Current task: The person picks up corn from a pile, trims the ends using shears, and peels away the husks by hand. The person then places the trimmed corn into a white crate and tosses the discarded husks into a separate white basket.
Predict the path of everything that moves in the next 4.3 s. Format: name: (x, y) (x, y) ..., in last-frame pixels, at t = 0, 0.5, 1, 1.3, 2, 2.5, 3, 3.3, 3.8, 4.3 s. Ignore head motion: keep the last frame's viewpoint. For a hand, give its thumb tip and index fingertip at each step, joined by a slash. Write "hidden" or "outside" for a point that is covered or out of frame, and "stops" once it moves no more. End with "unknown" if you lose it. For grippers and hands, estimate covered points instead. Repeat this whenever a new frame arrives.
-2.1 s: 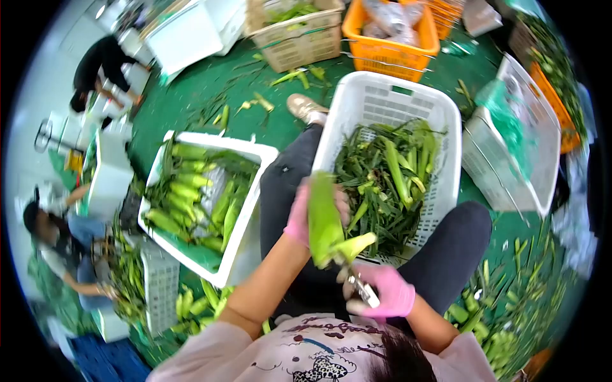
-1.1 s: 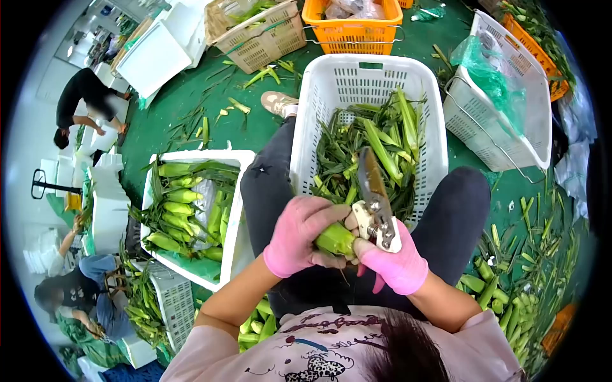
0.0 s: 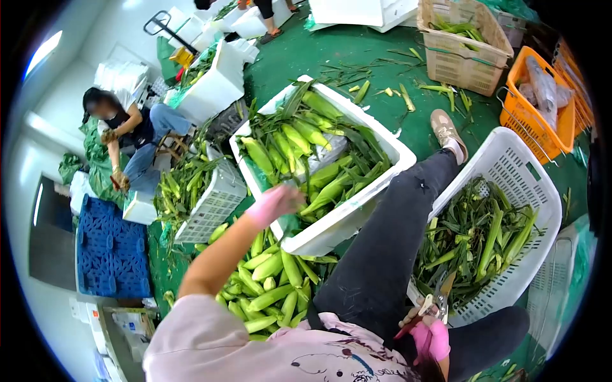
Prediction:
pruning shears with red handles: (433, 308) (443, 313) (481, 322) (486, 316) (481, 311) (453, 335) (444, 334) (488, 329) (500, 321) (515, 325)
green ear of corn: (325, 195) (315, 177) (471, 258) (457, 295) (469, 284) (484, 232) (448, 255) (411, 277) (455, 287) (469, 295)
left hand: (290, 192)/(298, 198) (306, 189)/(321, 188) (481, 272)/(478, 242) (464, 308)/(472, 285) (466, 303)/(481, 262) (488, 208)/(485, 193) (461, 215)/(480, 239) (427, 225)/(458, 255) (449, 299)/(479, 277) (461, 312)/(484, 276)
right hand: (427, 319)/(420, 300) (437, 328)/(427, 304) (456, 339)/(493, 300) (474, 335)/(487, 294) (468, 317)/(503, 295) (429, 355)/(445, 324) (423, 355)/(431, 328) (478, 360)/(464, 312) (479, 331)/(481, 314) (498, 337)/(497, 313)

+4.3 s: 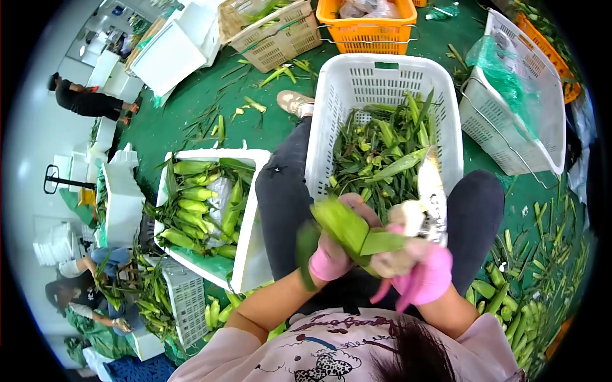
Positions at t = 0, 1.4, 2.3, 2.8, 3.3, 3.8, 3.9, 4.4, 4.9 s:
pruning shears with red handles: (432, 210) (480, 186) (356, 261) (378, 251) (326, 236) (413, 241) (406, 252) (406, 245) (383, 243)
green ear of corn: (342, 227) (431, 188) hidden hidden hidden hidden hidden hidden hidden
green ear of corn: hidden hidden (200, 232) (233, 218) (247, 214) (333, 236) (333, 234) (306, 178) (332, 201)
left hand: (334, 250)/(358, 197) (356, 233)/(350, 208) (246, 375)/(242, 373) (242, 209)/(234, 203) (261, 215)/(258, 195) (326, 212)/(346, 234) (326, 210)/(342, 237) (252, 162)/(277, 152) (299, 178)/(328, 172)
right hand: (414, 239)/(395, 218) (453, 193)/(451, 169) (358, 268)/(344, 257) (380, 275)/(366, 245) (317, 267)/(322, 211) (406, 278)/(386, 254) (405, 285)/(380, 258) (385, 266)/(403, 226) (367, 260)/(370, 234)

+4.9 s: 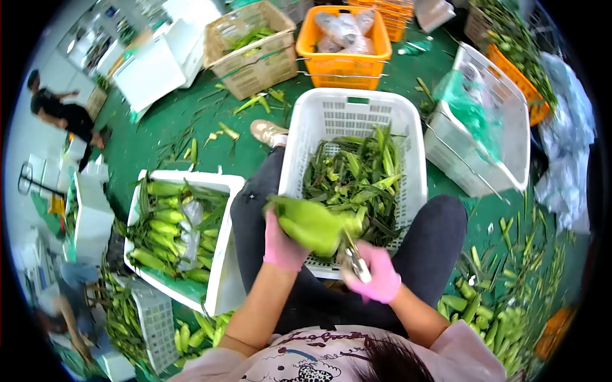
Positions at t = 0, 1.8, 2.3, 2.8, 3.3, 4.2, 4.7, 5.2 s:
pruning shears with red handles: (355, 261) (344, 278) (333, 274) (372, 262) (389, 246) (364, 259) (355, 280) (351, 255)
green ear of corn: hidden hidden (191, 218) (330, 196) (327, 239) (321, 201) (301, 225) (285, 263)
left hand: (277, 203)/(303, 198) (204, 221)/(206, 220) (201, 232)/(202, 219) (340, 219)/(324, 179) (322, 267)/(342, 225) (283, 187)/(297, 172) (279, 192)/(297, 196) (279, 224)/(299, 225)
right hand: (341, 277)/(342, 253) (346, 290)/(328, 281) (339, 295)/(318, 277) (360, 291)/(364, 235) (386, 265)/(376, 246) (347, 282)/(353, 253) (354, 305)/(348, 290) (347, 259)/(341, 251)

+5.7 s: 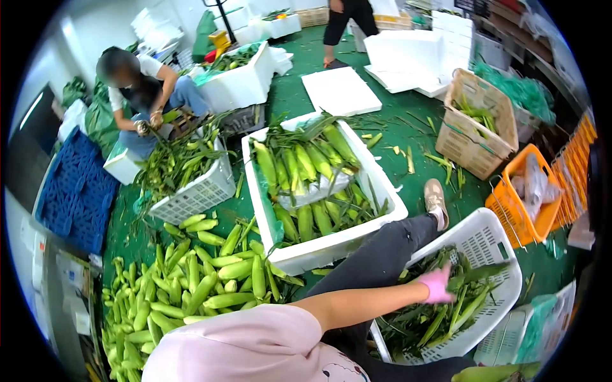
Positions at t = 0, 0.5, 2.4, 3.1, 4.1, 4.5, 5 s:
pruning shears with red handles: (402, 336) (375, 325) hidden (430, 344) hidden hidden (442, 355)
green ear of corn: (497, 373) (230, 273) hidden hidden hidden hidden hidden
plastic-wrapped ice bottle: (316, 189) (316, 189) (315, 193) (570, 142) hidden hidden (538, 191)
green ear of corn: hidden hidden hidden hidden hidden (303, 194) (446, 314)
left hand: (452, 299)/(448, 265) (226, 299)/(225, 283) (348, 210)/(347, 207) unknown
right hand: (505, 375)/(504, 363) (356, 340)/(370, 315) (410, 333)/(402, 328) (425, 342)/(412, 342) unknown

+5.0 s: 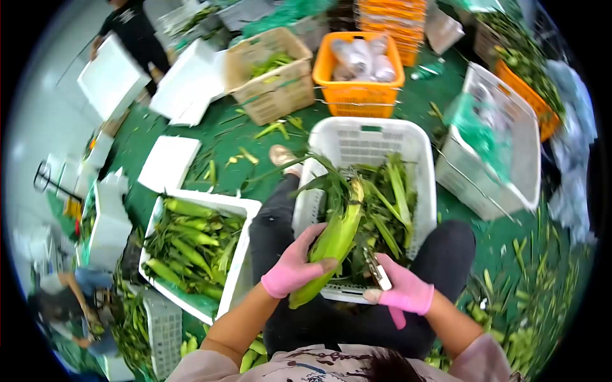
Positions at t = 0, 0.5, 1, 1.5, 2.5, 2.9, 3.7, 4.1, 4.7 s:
pruning shears with red handles: (377, 271) (388, 279) (378, 257) (367, 267) (396, 259) (390, 245) (347, 270) (322, 282) hidden
green ear of corn: (330, 246) (326, 259) (333, 251) (327, 234) (334, 263) (360, 262) (251, 339) (218, 355) hidden
large green ear of corn: hidden hidden hidden hidden hidden hidden hidden (206, 286) (215, 271)
left hand: (329, 262)/(326, 227) (326, 252)/(337, 231) (339, 241)/(334, 217) (292, 223)/(305, 217) (342, 283)/(314, 224) (350, 283)/(339, 223) unknown
right hand: (365, 298)/(367, 260) (377, 311)/(368, 295) (366, 284)/(365, 272) (350, 282)/(371, 252) (370, 280)/(368, 272) (378, 271)/(369, 258) unknown

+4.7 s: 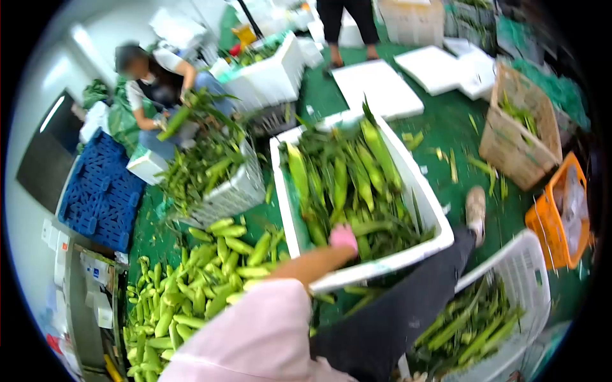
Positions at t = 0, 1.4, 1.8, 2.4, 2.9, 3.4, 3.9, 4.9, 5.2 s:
pruning shears with red handles: hidden outside outside outside outside outside (465, 379) outside outside
large green ear of corn: (339, 222) (435, 378) outside (474, 342) outside (472, 348) (452, 337) (416, 358) (421, 348)
left hand: (346, 239)/(345, 228) outside/(439, 381) outside/(470, 359) (466, 369)/(491, 330) (454, 376)/(454, 370) (488, 342)/(493, 345) (459, 353)/(470, 321) (435, 354)/(444, 353) (436, 332)/(446, 354)
right hand: (419, 374)/(413, 363) outside outside outside/(493, 381) outside/(463, 381) outside/(504, 378) outside/(469, 365) outside/(432, 379) outside

